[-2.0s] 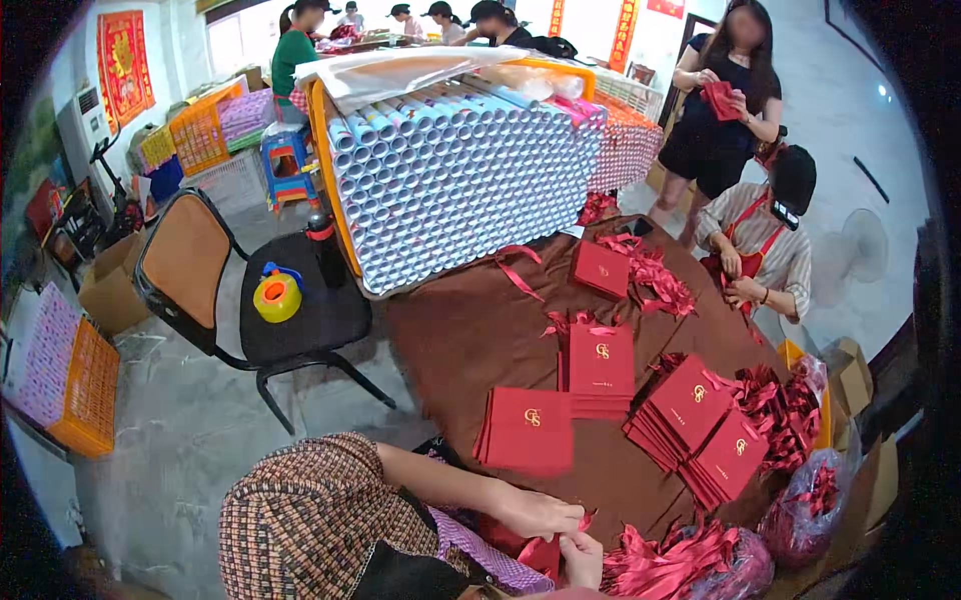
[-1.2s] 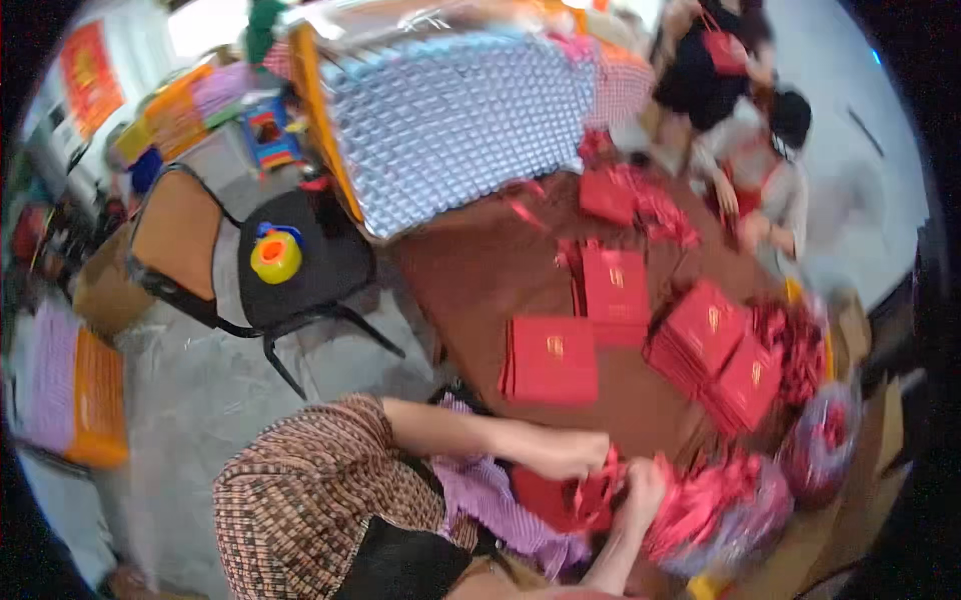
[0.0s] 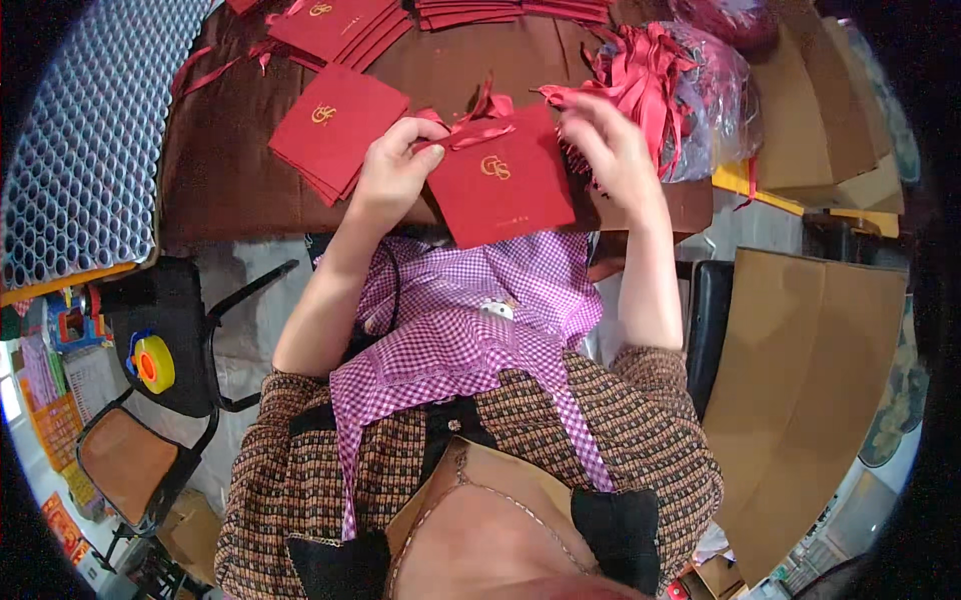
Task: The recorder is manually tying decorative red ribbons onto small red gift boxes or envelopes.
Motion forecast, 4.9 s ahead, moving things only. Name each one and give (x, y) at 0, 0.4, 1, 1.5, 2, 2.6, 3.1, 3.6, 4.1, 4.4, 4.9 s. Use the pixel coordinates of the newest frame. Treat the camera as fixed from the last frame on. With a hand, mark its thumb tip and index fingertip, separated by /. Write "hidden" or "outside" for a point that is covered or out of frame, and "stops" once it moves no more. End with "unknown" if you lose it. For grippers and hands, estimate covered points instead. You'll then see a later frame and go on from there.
red paper gift bag with ribbon handles: (499, 177) (512, 161) (489, 169) (453, 151) (464, 213) (384, 54) (436, 77) (319, 18) (285, 22) (317, 11) (346, 20)
left hand: (437, 152)/(445, 136) (443, 127)/(423, 97) (438, 95)/(445, 93) (414, 57)/(432, 56) (454, 113)/(466, 106) (282, 49)/(294, 42) (259, 90)/(269, 85) (265, 13)/outside outside outside (349, 23)/outside
right hand: (572, 123)/(568, 100) (573, 149)/(562, 132) (527, 77)/(508, 71) (510, 6)/outside (477, 70)/(484, 60) (516, 41)/(502, 7) (519, 65)/(501, 49) outside outside outside (384, 13)/outside

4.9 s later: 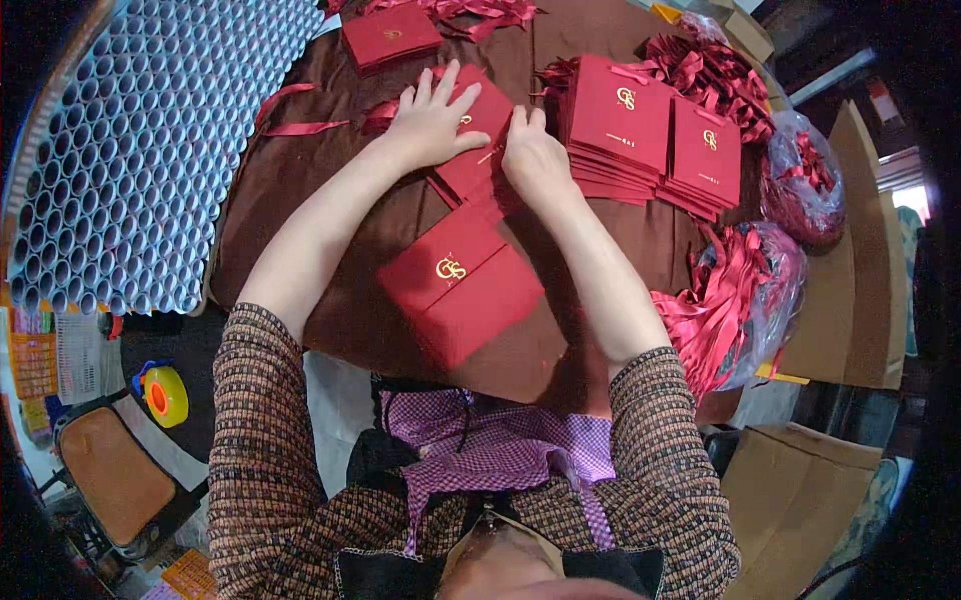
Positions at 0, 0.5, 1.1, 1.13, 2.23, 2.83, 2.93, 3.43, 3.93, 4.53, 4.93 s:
red paper gift bag with ribbon handles: (471, 132) (470, 131) (478, 151) (477, 150) (458, 135) (451, 144) (460, 143) (486, 184) stops
red paper gift bag with gold logo: (459, 282) (459, 282) (459, 282) (459, 282) (459, 282) (459, 282) (459, 282) (459, 282) (463, 279) (570, 347) (567, 354)
red satin ribbon: hidden hidden hidden hidden hidden hidden hidden hidden hidden (687, 268) (628, 320)
left hand: (473, 138)/(467, 83) (468, 93)/(441, 55) (473, 136)/(452, 88) (473, 137)/(454, 89) (443, 179)/(433, 112) (455, 186)/(449, 138) (459, 174)/(458, 130) (442, 222)/(418, 207) (438, 218)/(416, 211) (555, 310)/(554, 288) (548, 322)/(553, 299)
right hand: (514, 141)/(516, 114) (530, 185)/(539, 158) (507, 187)/(511, 166) (507, 186)/(511, 167) (471, 90)/(483, 81) (481, 110)/(485, 82) (494, 104)/(499, 72) (701, 295)/(706, 278) (640, 282)/(644, 272) (699, 270)/(696, 258) (633, 321)/(632, 306)

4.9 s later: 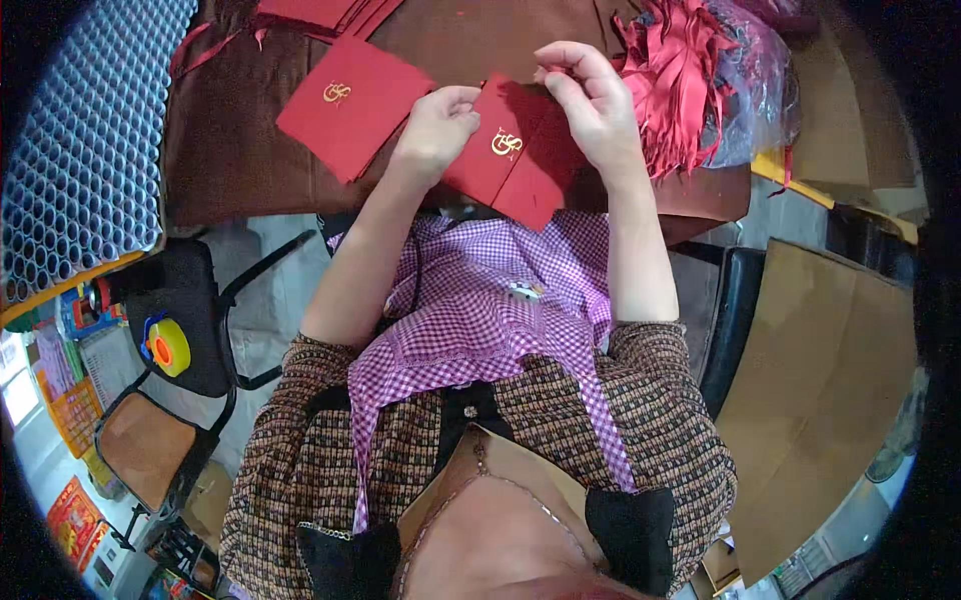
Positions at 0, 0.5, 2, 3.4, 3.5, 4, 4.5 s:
red paper gift bag with gold logo: (514, 150) (519, 151) (514, 163) (525, 187) (523, 184) (522, 192) (535, 185)
red satin ribbon: (547, 72) (511, 91) (489, 99) (521, 127) (523, 127) (530, 137) (542, 140)
left hand: (476, 116)/(479, 95) (483, 114)/(482, 94) (482, 114)/(484, 95) (498, 121)/(501, 127) (498, 120)/(501, 126) (504, 133)/(508, 134) (446, 94)/(446, 79)
right hand: (553, 72)/(544, 55) (521, 94)/(519, 79) (496, 113)/(499, 112) (527, 120)/(524, 111) (526, 117)/(523, 110) (529, 127)/(522, 122) (539, 121)/(535, 114)

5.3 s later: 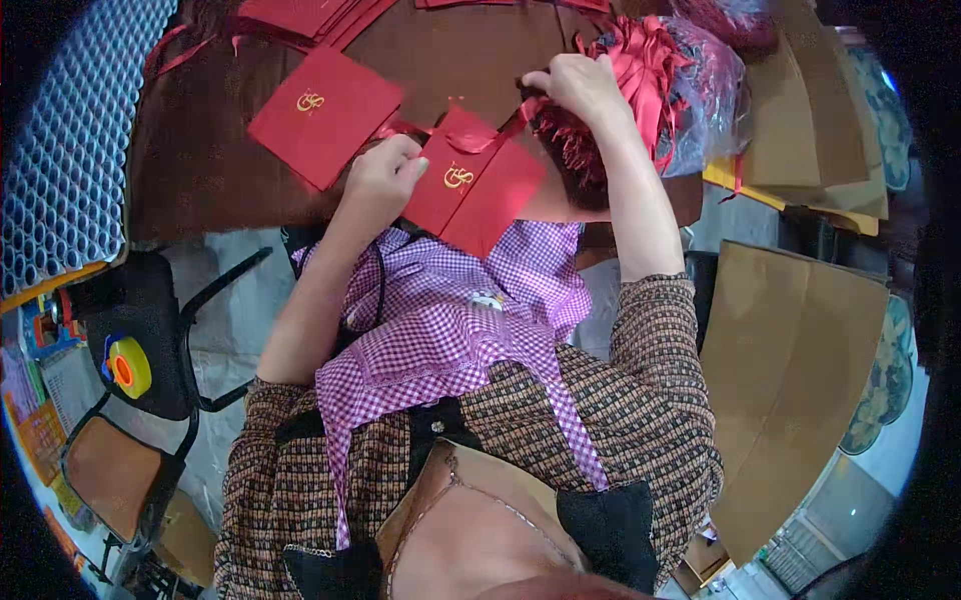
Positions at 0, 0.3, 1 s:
red satin ribbon: hidden (537, 69) (445, 120)
left hand: (421, 164)/(413, 159) (423, 154)/(426, 144) (429, 151)/(435, 131)
right hand: (534, 83)/(556, 81) (531, 60)/(544, 52) (463, 121)/(459, 109)

